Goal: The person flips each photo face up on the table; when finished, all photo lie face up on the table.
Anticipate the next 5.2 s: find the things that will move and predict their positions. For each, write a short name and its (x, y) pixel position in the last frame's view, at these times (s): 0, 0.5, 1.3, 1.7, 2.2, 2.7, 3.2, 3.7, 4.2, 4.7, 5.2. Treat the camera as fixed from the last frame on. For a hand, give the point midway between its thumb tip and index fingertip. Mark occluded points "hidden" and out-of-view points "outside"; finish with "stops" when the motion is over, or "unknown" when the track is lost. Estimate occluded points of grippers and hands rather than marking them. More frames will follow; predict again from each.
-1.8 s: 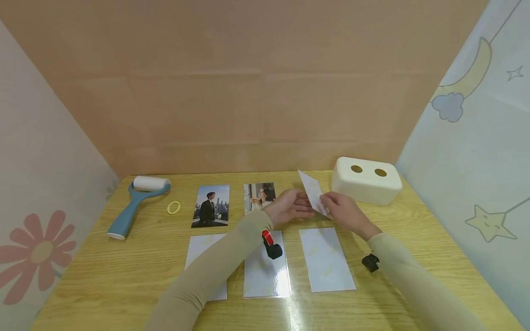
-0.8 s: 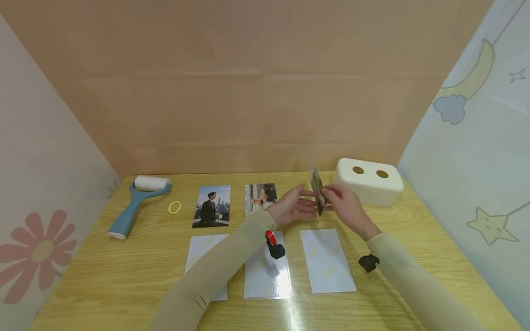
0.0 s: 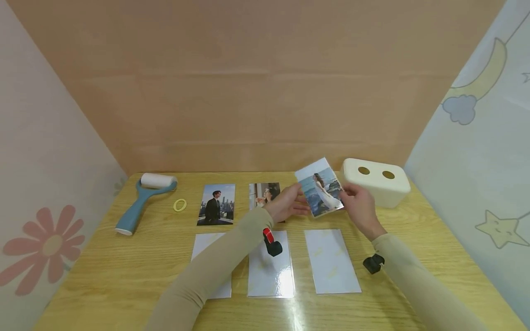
photo of woman by the sea: (320, 188) (318, 193) (316, 199) (316, 200) (315, 202) (313, 203) stops
left hand: (308, 190) (305, 192) (306, 197) (307, 195) (304, 193) (293, 190) (282, 193) (259, 202) (233, 213) (211, 229) (202, 240)
right hand: (346, 190) (343, 197) (339, 206) (340, 207) (340, 207) (333, 202) (318, 204) (306, 209) (290, 220) (272, 238) (254, 254)

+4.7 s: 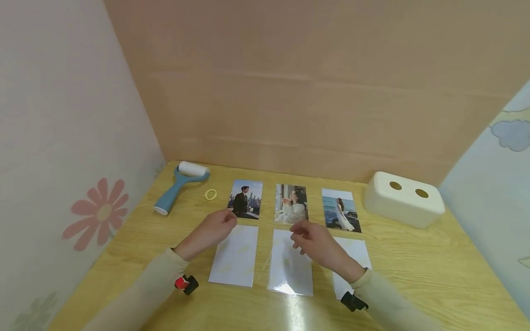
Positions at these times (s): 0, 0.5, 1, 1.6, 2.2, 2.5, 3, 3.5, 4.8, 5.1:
left hand: (238, 220) (230, 229) (225, 235) (222, 238) (223, 239) (222, 237) (220, 236) (216, 244) (219, 250) (230, 242)
right hand: (296, 237) (277, 249) (264, 258) (258, 268) (257, 271) (256, 273) (256, 272) (257, 271) (257, 271) (254, 258)

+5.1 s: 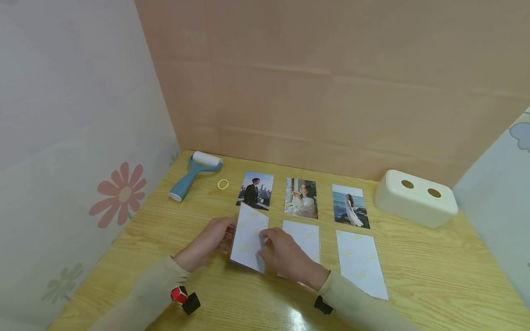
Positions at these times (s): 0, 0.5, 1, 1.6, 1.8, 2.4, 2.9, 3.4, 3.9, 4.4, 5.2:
left hand: (240, 230) (253, 225) (256, 228) (254, 230) (255, 231) (242, 226) (235, 222) (233, 223) (231, 222) (230, 222) (250, 222)
right hand: (263, 246) (261, 230) (267, 225) (267, 224) (267, 223) (274, 223) (271, 228) (268, 237) (267, 239) (267, 240) (274, 242)

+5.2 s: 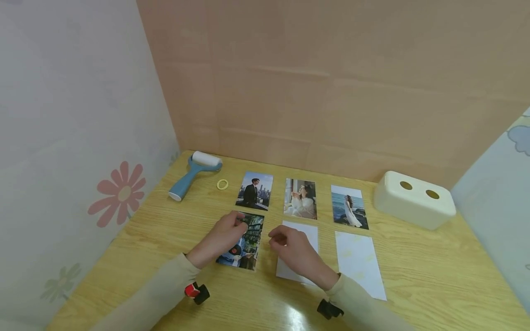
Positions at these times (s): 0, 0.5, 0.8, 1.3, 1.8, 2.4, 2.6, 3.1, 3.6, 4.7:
left hand: (249, 222) (268, 232) (275, 237) (280, 242) stops
right hand: (273, 242) (295, 247) (308, 254) (319, 267) (321, 278) stops

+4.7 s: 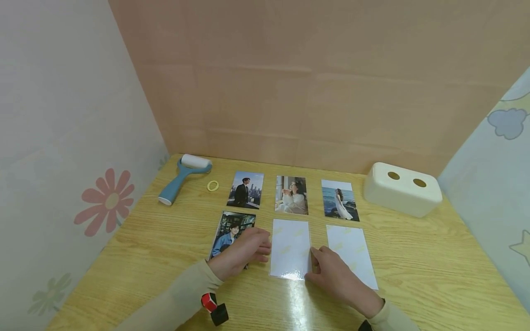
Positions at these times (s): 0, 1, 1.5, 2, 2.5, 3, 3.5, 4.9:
photo of woman among autumn trees: (291, 248) (292, 244) (299, 241) (303, 241) (301, 239) (299, 239) (295, 243) (291, 247)
left hand: (272, 238) (282, 243) (295, 236) (303, 239) (294, 242) (282, 235) (278, 237) (275, 237)
right hand: (314, 275) (312, 271) (305, 243) (308, 239) (319, 235) (322, 235) (316, 244) (314, 250)

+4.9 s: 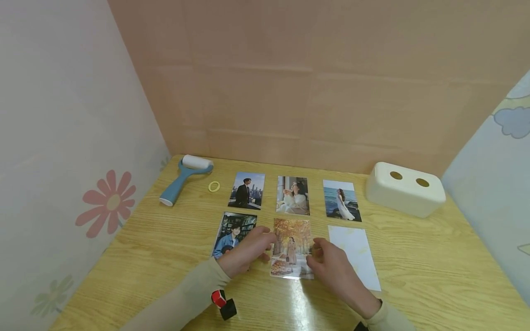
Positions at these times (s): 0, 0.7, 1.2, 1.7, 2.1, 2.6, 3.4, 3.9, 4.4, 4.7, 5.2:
photo with white patterned back: (354, 257) (354, 257) (354, 257) (354, 257) (354, 257) (354, 257) (354, 257) (354, 255) (354, 253) (354, 249) (356, 244)
left hand: (276, 238) (301, 241) (320, 246) (331, 251) (337, 258) (340, 259) (341, 258) (337, 262) (337, 257) (343, 254) (349, 255)
right hand: (316, 251) (326, 248) (343, 250) (362, 256) (374, 262) (377, 267) (374, 268) (374, 270) (372, 268) (367, 258) (361, 258)

